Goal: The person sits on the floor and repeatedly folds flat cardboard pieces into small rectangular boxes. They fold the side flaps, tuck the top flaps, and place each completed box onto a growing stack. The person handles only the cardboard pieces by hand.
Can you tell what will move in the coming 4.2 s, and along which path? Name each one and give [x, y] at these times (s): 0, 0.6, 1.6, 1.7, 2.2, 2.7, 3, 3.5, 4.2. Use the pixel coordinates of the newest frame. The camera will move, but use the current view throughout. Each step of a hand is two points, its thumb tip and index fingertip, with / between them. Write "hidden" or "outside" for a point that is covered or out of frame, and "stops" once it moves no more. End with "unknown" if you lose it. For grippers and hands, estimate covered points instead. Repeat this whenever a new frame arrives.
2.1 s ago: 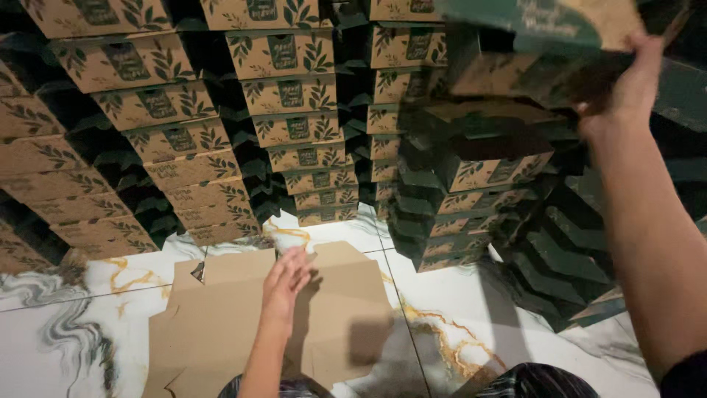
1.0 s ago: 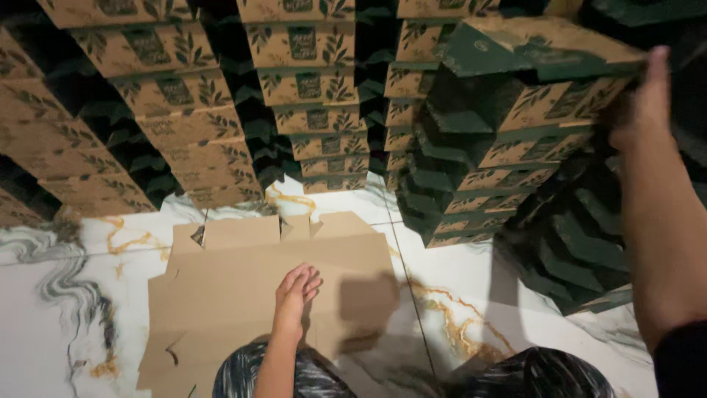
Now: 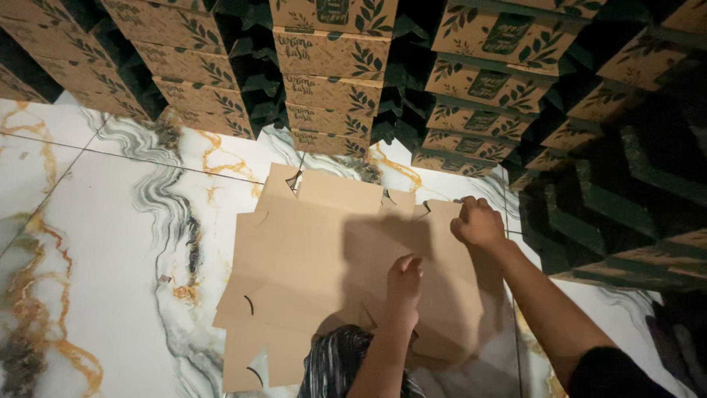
green and brown leaf-print folding box: [353, 271] [402, 306] [466, 351] [483, 386] [499, 376] [485, 336] outside [517, 348] [494, 290]
left hand: [416, 260]/[417, 262] [371, 227]/[349, 212] [507, 337]/[512, 349] [537, 356]/[538, 357] [541, 352]/[541, 350] [560, 351]/[543, 338] [502, 335]/[494, 322] [478, 327]/[476, 308] [548, 308]/[564, 284]
right hand: [450, 219]/[462, 195] [521, 388]/[518, 375] [612, 387]/[624, 378] [618, 391]/[623, 393] [605, 397]/outside outside outside outside [577, 317]/[632, 266]

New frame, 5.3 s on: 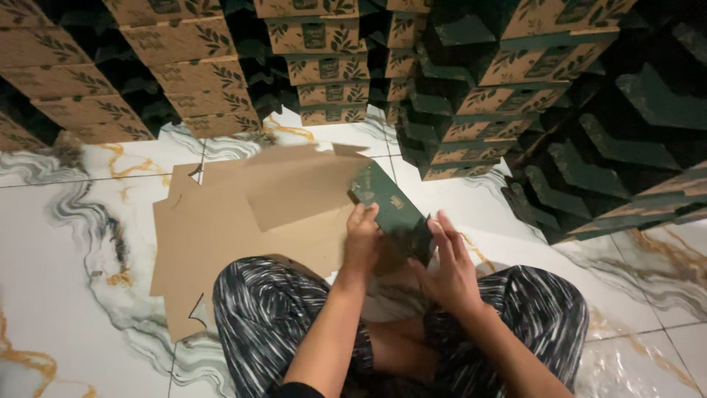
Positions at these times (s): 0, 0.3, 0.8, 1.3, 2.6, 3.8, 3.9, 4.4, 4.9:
green and brown leaf-print folding box: [353, 210] [352, 209] [356, 218] [354, 223] [353, 231] [375, 221] [373, 222] [381, 216] [382, 213]
left hand: [376, 205]/[380, 200] [393, 218]/[401, 217] [402, 227]/[413, 224] [414, 232]/[419, 226] [373, 242]/[376, 240] [377, 240]/[372, 237] [364, 245]/[364, 226] [370, 241]/[341, 198] [342, 247]/[359, 210]
right hand: [410, 263]/[427, 221] [425, 259]/[418, 237] [419, 243]/[419, 221] [344, 199]/[337, 173] [411, 207]/[416, 192] [465, 213]/[462, 207] [439, 210]/[438, 204] [408, 217]/[417, 195] [410, 262]/[398, 219]

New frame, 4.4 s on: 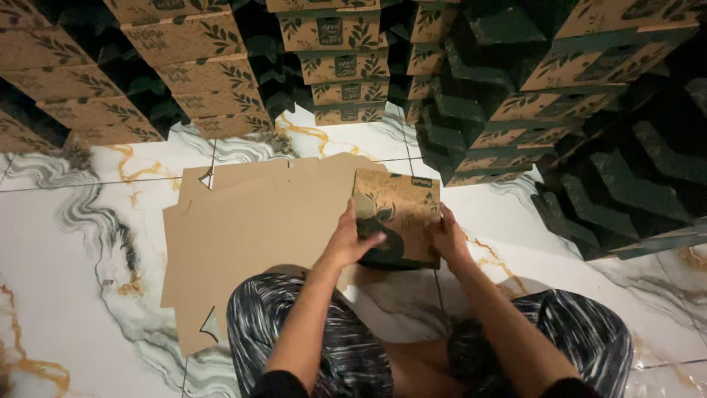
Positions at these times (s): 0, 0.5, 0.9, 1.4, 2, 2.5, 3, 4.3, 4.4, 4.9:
green and brown leaf-print folding box: [398, 219] [399, 215] [395, 214] [395, 213] [341, 151] outside outside outside outside hidden
flat die-cut cardboard sheets: [271, 223] [271, 223] [271, 223] [271, 223] [271, 223] [271, 223] [271, 223] [271, 223] [271, 223] [282, 234]
left hand: [386, 245]/[356, 199] [356, 249]/[375, 211] [379, 256]/[375, 216] [368, 253]/[364, 218] [333, 199]/[290, 163] outside outside [427, 129]/[393, 83] [375, 175]/[342, 147] [356, 206]/[335, 211]
right hand: [427, 219]/[436, 197] [427, 267]/[416, 222] [418, 266]/[416, 224] [417, 256]/[410, 224] [402, 196]/[382, 171] outside outside [618, 124]/[631, 110] [507, 165]/[510, 152] [398, 207]/[412, 200]

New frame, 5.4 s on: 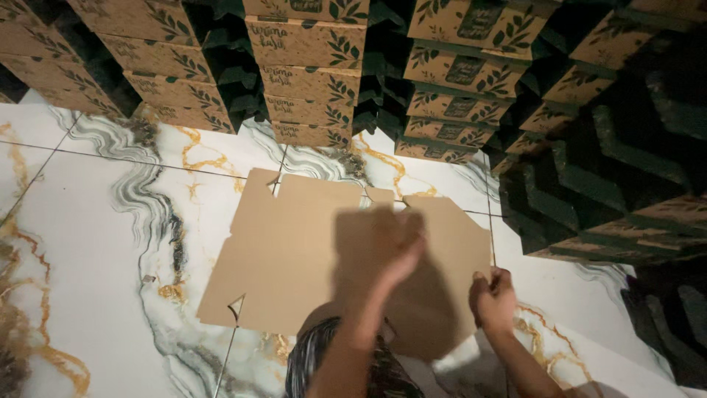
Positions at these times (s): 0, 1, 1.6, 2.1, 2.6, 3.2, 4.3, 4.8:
flat die-cut cardboard sheets: [353, 265] [351, 267] [355, 243] [379, 220] [418, 302] [469, 271] [424, 295] [438, 253]
left hand: [419, 239]/[403, 227] [248, 232]/[224, 236] [211, 228]/[206, 219] [219, 229]/[210, 190] [289, 193]/[298, 174] [319, 239]/[318, 230] [271, 249]/[261, 223] [287, 226]/[276, 197]
right hand: [480, 274]/[485, 273] [486, 272]/[492, 263] [502, 262]/[504, 258] [542, 299]/[541, 291] [661, 370]/[607, 352] [597, 348]/[589, 346] [599, 318]/[593, 308] [569, 301]/[563, 294]

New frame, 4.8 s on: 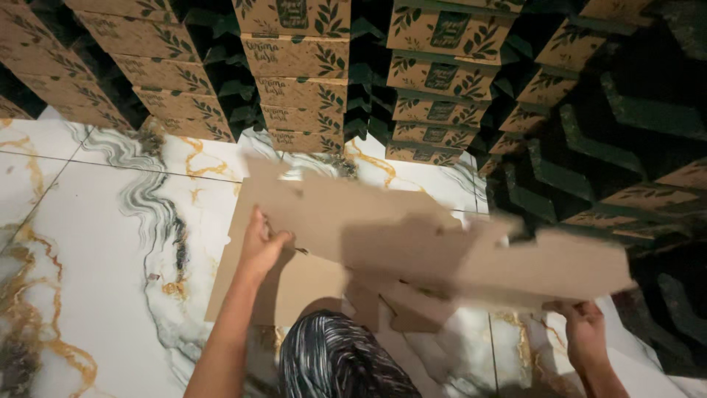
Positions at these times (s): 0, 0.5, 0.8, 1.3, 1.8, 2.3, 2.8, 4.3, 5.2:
flat die-cut cardboard sheets: [425, 249] [398, 272] [405, 285] [403, 283] [413, 290] [407, 294] [397, 295] [366, 296] [353, 277]
left hand: [285, 229]/[274, 202] [286, 259]/[278, 244] [303, 269]/[297, 249] [306, 292]/[304, 262] [306, 289]/[298, 269] [298, 291]/[288, 272] [289, 292]/[280, 275] [254, 287]/[253, 279] [248, 286]/[241, 284]
right hand: [562, 299]/[557, 292] [528, 289]/[527, 286] [514, 277]/[533, 265] [324, 210]/[333, 201] [362, 194]/[369, 180] [362, 282]/[359, 268] [437, 240]/[438, 235] [499, 298]/[501, 305] [477, 329]/[478, 316]

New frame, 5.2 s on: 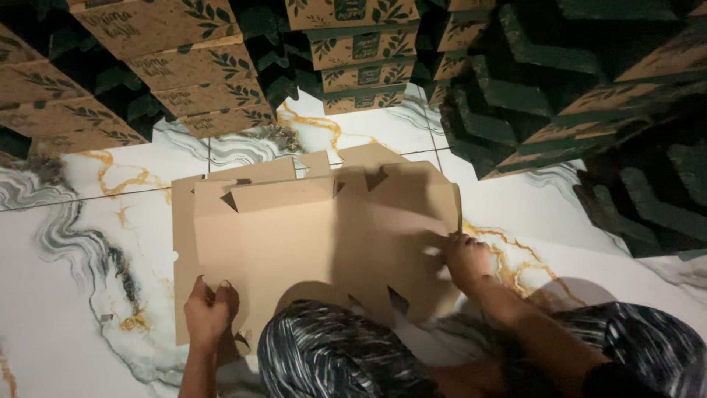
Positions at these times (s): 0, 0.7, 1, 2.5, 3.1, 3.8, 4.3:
flat die-cut cardboard sheets: [329, 243] [336, 241] [336, 235] [374, 232] [391, 239] [409, 232] [412, 227]
left hand: [224, 284]/[217, 284] [236, 289]/[227, 298] [230, 265]/[229, 259] [266, 226]/[266, 225] [285, 228]/[277, 218] [302, 230]/[296, 214] [307, 223]/[304, 220]
right hand: [461, 256]/[459, 244] [443, 210]/[449, 194] [449, 269]/[444, 221] [416, 322]/[395, 282] [404, 291]/[389, 253] [378, 241]/[383, 225] [340, 287]/[313, 260]

